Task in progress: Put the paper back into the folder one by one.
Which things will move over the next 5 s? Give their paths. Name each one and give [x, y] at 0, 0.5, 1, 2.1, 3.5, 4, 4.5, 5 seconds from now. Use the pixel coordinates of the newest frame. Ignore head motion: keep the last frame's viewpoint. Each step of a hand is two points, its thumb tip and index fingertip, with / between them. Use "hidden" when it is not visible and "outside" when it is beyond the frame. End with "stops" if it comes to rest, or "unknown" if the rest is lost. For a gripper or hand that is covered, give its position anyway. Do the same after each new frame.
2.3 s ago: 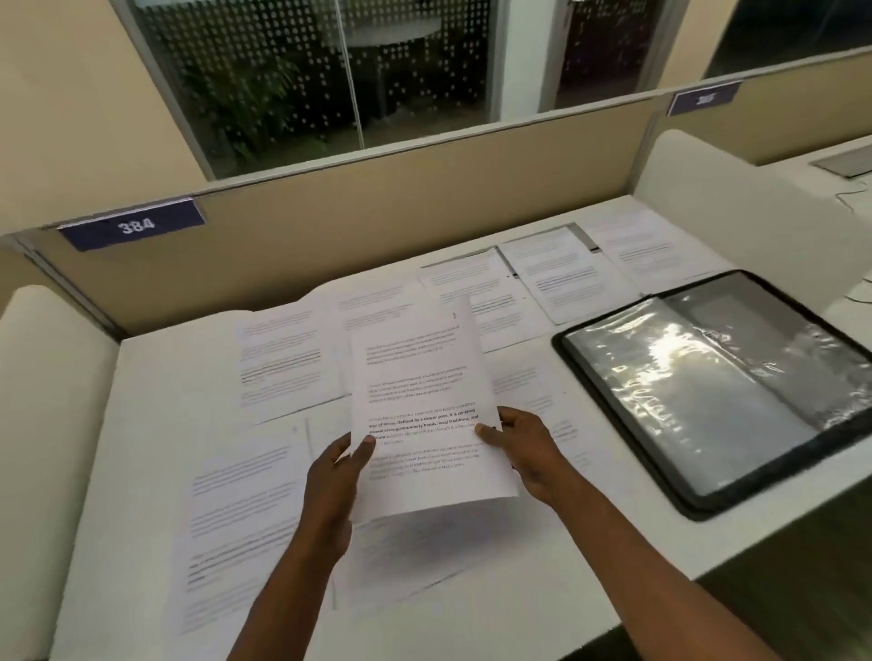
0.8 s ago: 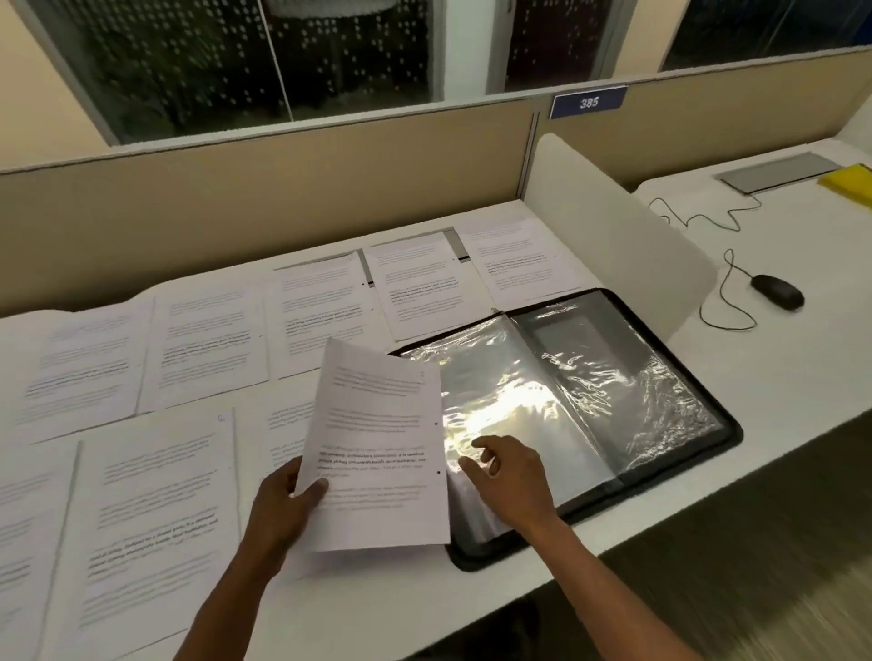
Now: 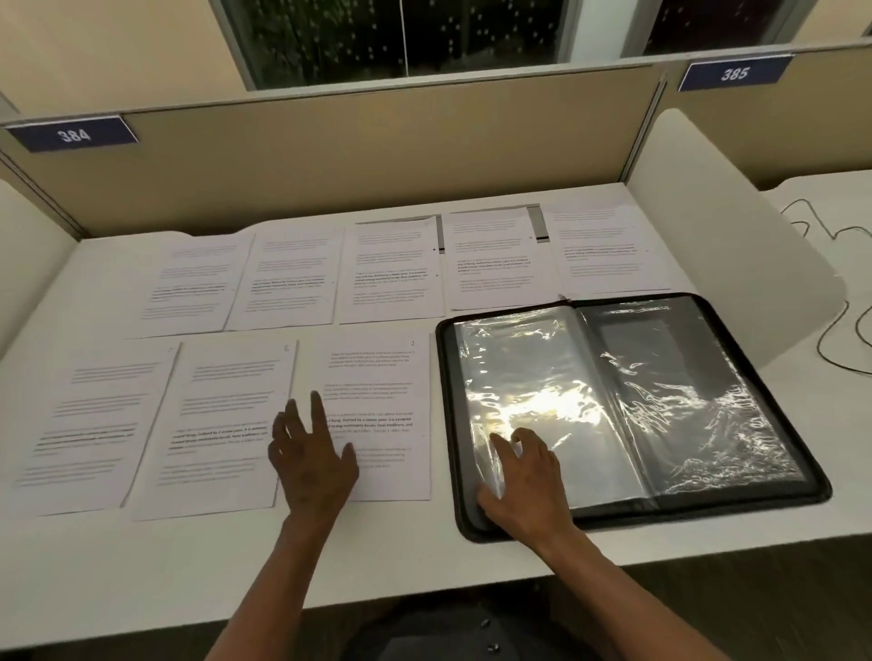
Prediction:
printed paper sheet: [376, 413] [376, 413] [376, 413] [376, 413] [448, 378] [572, 441] [658, 465] [794, 501]
clear plastic folder sleeve: [545, 406] [551, 386] [670, 386] [683, 384] stops
left hand: [350, 452]/[311, 402] [496, 503]/[486, 444] [508, 506]/[494, 449] [343, 465]/[303, 444] [389, 440]/[374, 418] [527, 440]/[515, 413] [620, 478]/[592, 432] [666, 441]/[668, 438]
right hand: [483, 485]/[495, 439] [555, 431]/[550, 413] [768, 421]/[769, 401] [411, 483]/[408, 438] [509, 444]/[510, 426] [640, 503]/[635, 482] [818, 540]/[740, 500] [869, 596]/[865, 548]

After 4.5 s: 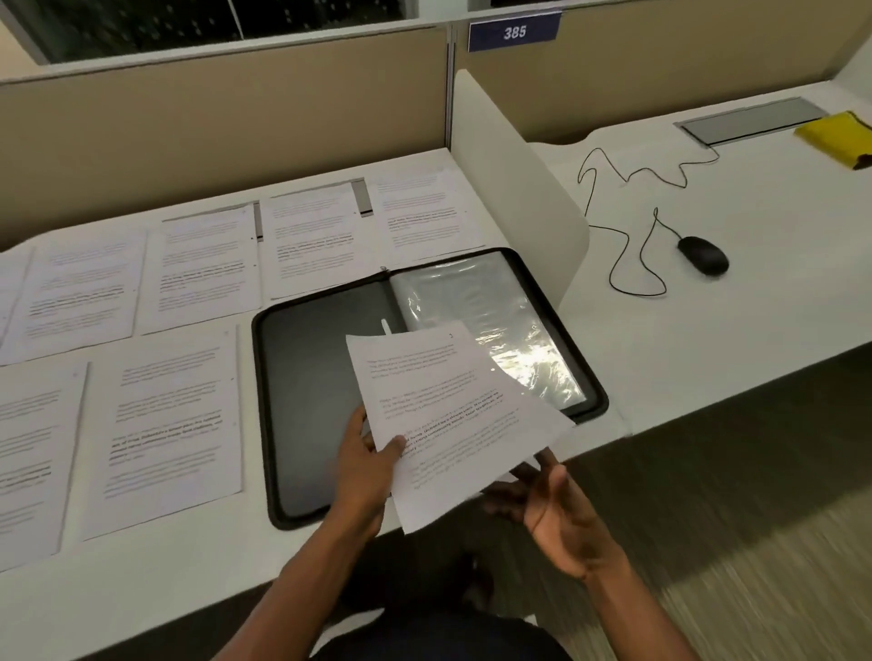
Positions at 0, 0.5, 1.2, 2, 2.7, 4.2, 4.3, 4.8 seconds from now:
printed paper sheet: [443, 416] [549, 422] [599, 534] [600, 540] [606, 488] [572, 494] stops
clear plastic folder sleeve: [490, 324] [490, 324] [490, 324] [484, 343] stops
left hand: [406, 437]/[381, 398] [440, 393]/[452, 388] [482, 427]/[470, 437] [486, 422]/[482, 422] [488, 427]/[480, 430] [499, 468]/[477, 432] [501, 469]/[479, 432] [483, 449]/[474, 425]
right hand: [534, 455]/[507, 432] [597, 489]/[603, 449] [664, 598]/[669, 556] [675, 588]/[668, 542] [667, 550]/[675, 518] [581, 490]/[580, 463] [530, 472]/[524, 445] [490, 459]/[478, 422]

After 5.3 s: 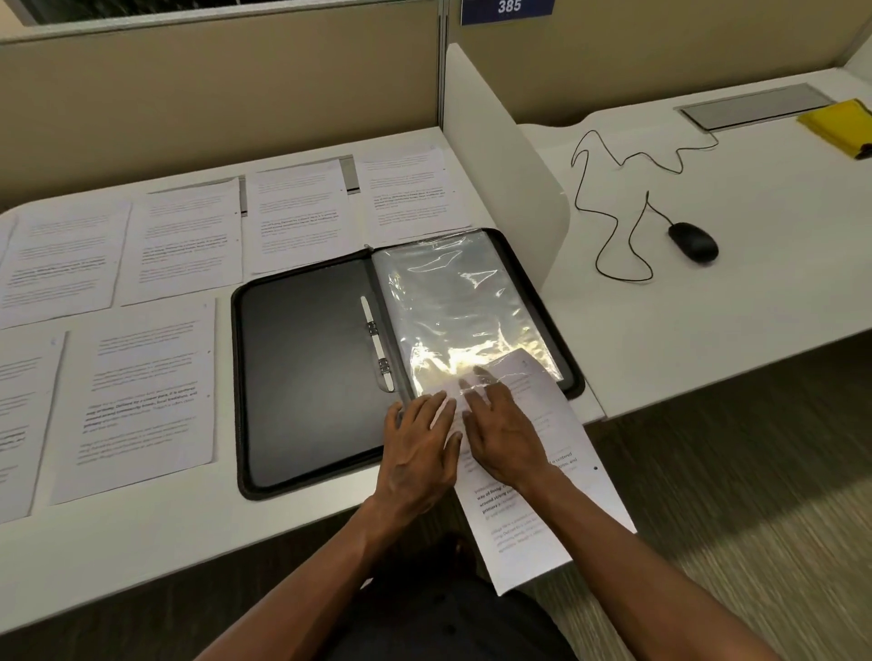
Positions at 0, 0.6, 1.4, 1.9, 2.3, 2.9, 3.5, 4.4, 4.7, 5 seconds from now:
printed paper sheet: [531, 466] [525, 453] [503, 413] [494, 389] [479, 365] [472, 347] [463, 318] stops
left hand: [458, 435]/[450, 403] [465, 446]/[451, 408] [489, 460]/[467, 427] [491, 468]/[466, 424] [475, 438]/[457, 406] [459, 407]/[453, 412] [452, 400]/[452, 403] [457, 399]/[455, 396] stops
right hand: [462, 409]/[465, 385] [476, 391]/[500, 349] [474, 412]/[484, 376] [506, 434]/[511, 408] [495, 434]/[497, 397] [483, 407]/[484, 369] [459, 397]/[453, 356] [465, 367]/[478, 326] [469, 377]/[483, 335] [465, 383]/[473, 343]

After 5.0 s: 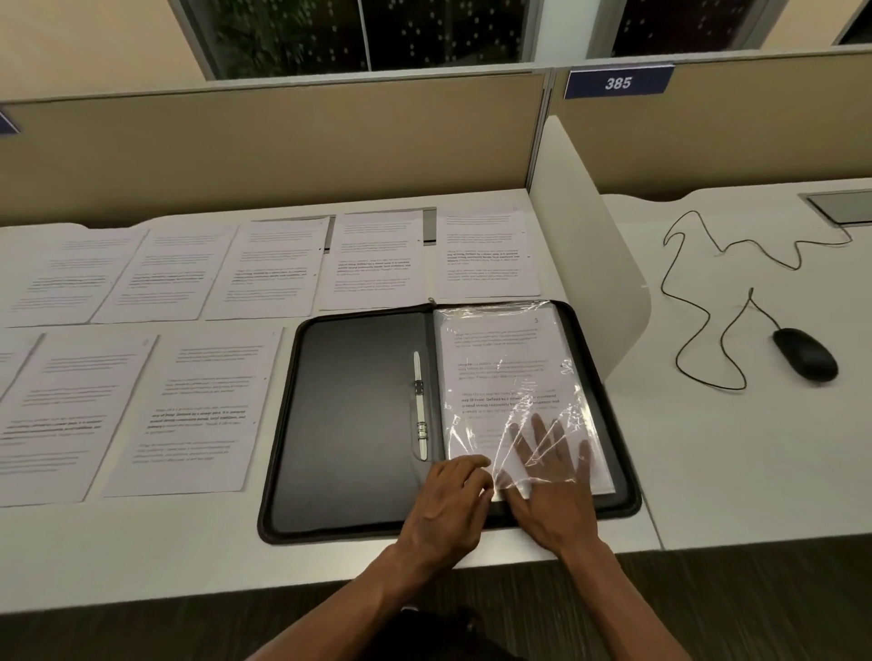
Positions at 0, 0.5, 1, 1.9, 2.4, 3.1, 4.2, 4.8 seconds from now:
left hand: [489, 491]/[488, 484] [460, 414]/[462, 397] [444, 313]/[434, 307] [449, 305]/[455, 301] [452, 326]/[459, 306] [447, 307]/[457, 303] [462, 342]/[467, 330] [497, 514]/[506, 485]
right hand: [502, 472]/[519, 427] [493, 474]/[507, 428] [489, 482]/[499, 436] [482, 466]/[504, 421] [485, 464]/[495, 420] [492, 465]/[508, 426] [486, 393]/[489, 381] [570, 486]/[607, 491]

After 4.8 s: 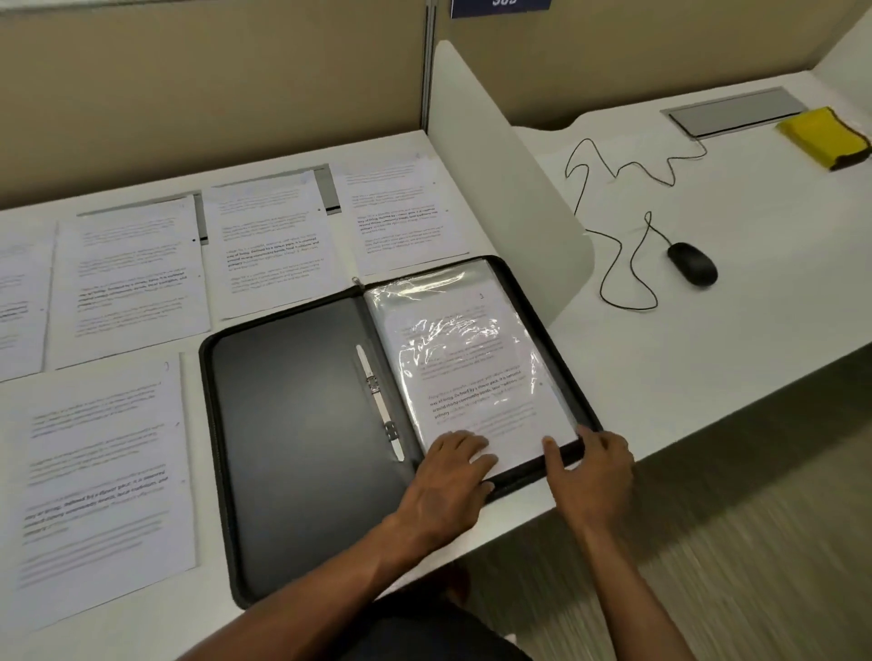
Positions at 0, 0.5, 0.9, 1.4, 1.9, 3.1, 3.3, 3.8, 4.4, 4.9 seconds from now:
printed paper sheet: [471, 375] [478, 378] [446, 399] [352, 382] [326, 402] [320, 397] [320, 398] [313, 384] stops
clear plastic folder sleeve: [469, 365] [477, 369] [446, 391] [351, 381] [329, 405] [323, 406] [325, 405] [347, 386] stops
left hand: [491, 490]/[492, 460] [477, 462]/[470, 436] [414, 411]/[410, 401] [332, 420]/[330, 407] [267, 456]/[261, 444] [263, 500]/[239, 480] [261, 502]/[239, 482] [247, 527]/[250, 523] [7, 570]/outside outside
right hand: [548, 442]/[578, 435] [559, 424]/[573, 422] [485, 433]/[492, 435] [355, 549]/[365, 489] [368, 517]/[369, 506] [362, 515]/[370, 508] [362, 534]/[364, 507] [330, 528]/[341, 508] [119, 525]/[134, 456] outside

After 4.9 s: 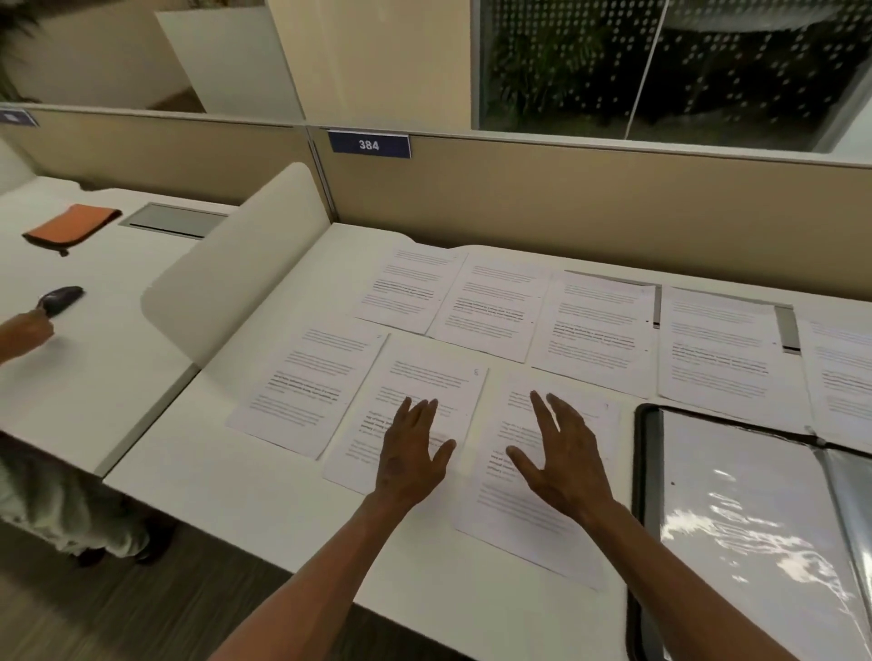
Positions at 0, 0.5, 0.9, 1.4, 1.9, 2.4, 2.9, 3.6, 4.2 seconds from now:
printed paper sheet: [409, 288] [409, 288] [409, 288] [406, 284] [414, 276] [537, 409] [725, 625] outside outside
left hand: [452, 437]/[428, 396] [420, 346]/[389, 323] [385, 300]/[365, 286] [386, 281]/[367, 278] [398, 264]/[392, 255] [498, 407]/[494, 379] [671, 635]/[661, 570] outside/[811, 620] outside
right hand: [509, 444]/[538, 391] [447, 368]/[466, 326] [401, 331]/[419, 310] [399, 337]/[415, 318] [446, 291]/[450, 308] [581, 454]/[599, 437] outside outside outside

